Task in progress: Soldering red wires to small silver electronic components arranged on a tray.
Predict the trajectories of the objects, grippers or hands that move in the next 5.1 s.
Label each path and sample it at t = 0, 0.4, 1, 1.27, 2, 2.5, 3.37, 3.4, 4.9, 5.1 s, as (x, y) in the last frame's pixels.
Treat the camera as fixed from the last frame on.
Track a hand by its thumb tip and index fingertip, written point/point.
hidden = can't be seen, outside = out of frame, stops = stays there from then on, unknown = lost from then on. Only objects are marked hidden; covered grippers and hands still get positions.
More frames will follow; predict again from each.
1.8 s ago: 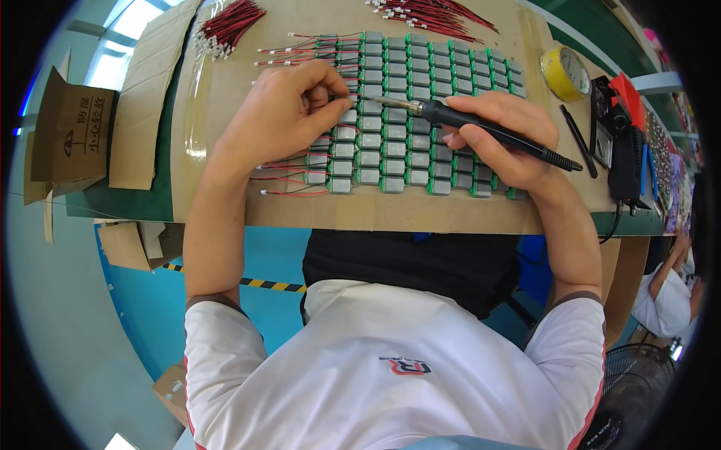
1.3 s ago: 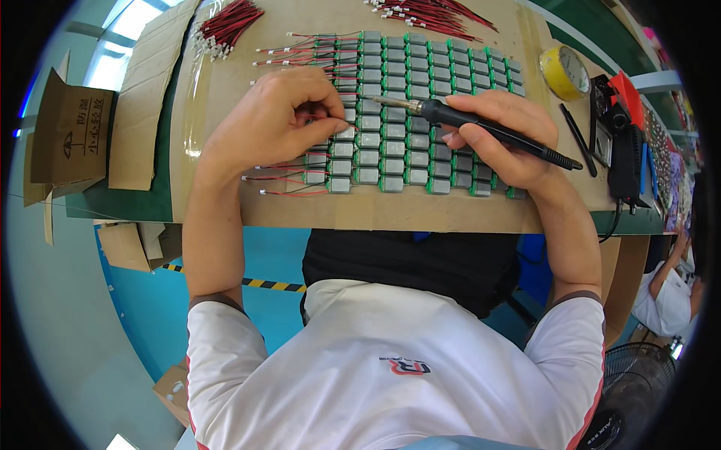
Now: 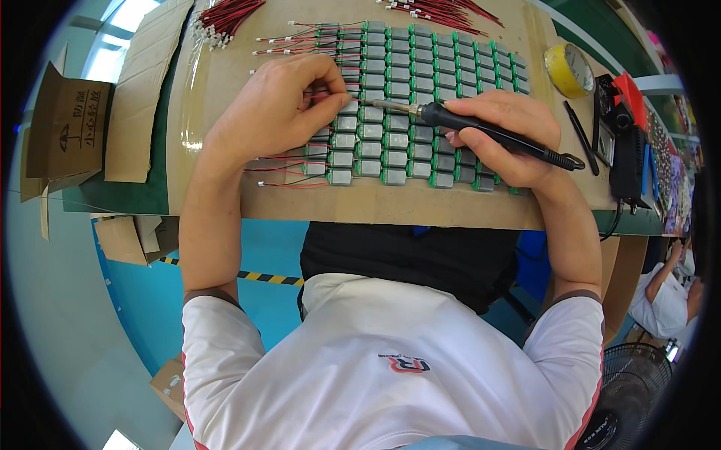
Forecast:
black soldering iron: (471, 125) (471, 126) (472, 126) (474, 123) outside outside (475, 93) (473, 94) (474, 132) (471, 133)
red and black wire lead: hidden hidden hidden hidden hidden hidden (420, 101) (416, 105) (312, 105) (314, 105)
right hand: (462, 137)/(450, 105) (462, 138)/(451, 106) (464, 138)/(453, 104) (468, 135)/(456, 103) outside outside (442, 109)/(429, 81) (441, 111)/(428, 82) (464, 145)/(453, 107) (461, 147)/(451, 110)

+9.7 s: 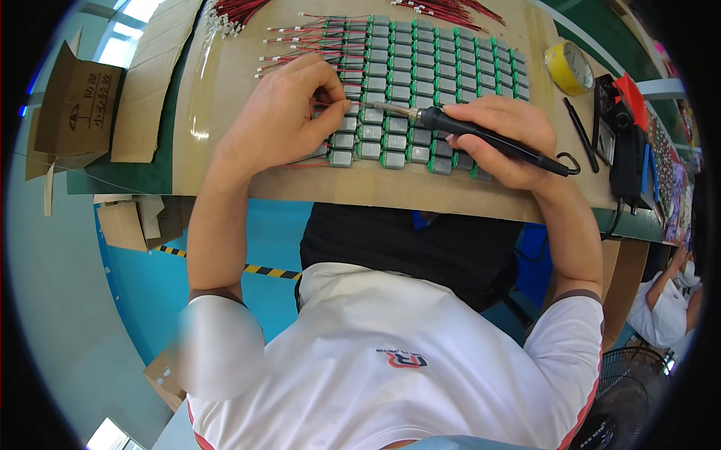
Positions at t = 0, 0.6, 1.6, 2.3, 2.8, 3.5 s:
black soldering iron: (464, 129) (469, 127) (503, 6) (521, 6) (483, 91) (478, 105)
red and black wire lead: hidden hidden outside outside (417, 82) (317, 112)
left hand: (343, 104)/(331, 98) (342, 103)/(330, 98) (342, 106)/(331, 101) (343, 102)/(330, 85) (332, 88)/(312, 69) (339, 114)/(338, 104)
right hand: (459, 142)/(447, 108) (460, 141)/(450, 105) (484, 3)/outside (497, 0)/outside (450, 95)/(439, 74) (458, 133)/(449, 74)

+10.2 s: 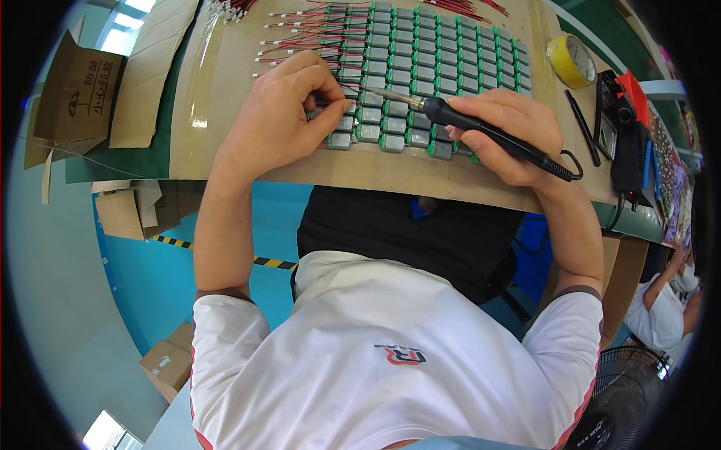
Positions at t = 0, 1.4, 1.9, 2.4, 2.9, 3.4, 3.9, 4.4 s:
black soldering iron: (469, 123) outside (449, 83) (472, 86) (463, 91) (451, 97) (471, 126) (465, 138)
red and black wire lead: hidden outside (393, 109) (400, 96) (387, 111) (365, 112) (310, 109) (313, 111)
right hand: (469, 131)/(454, 97) outside (437, 99)/(425, 89) (434, 104)/(430, 73) (429, 109)/(423, 86) (424, 119)/(414, 97) (464, 141)/(459, 100) (461, 147)/(448, 114)

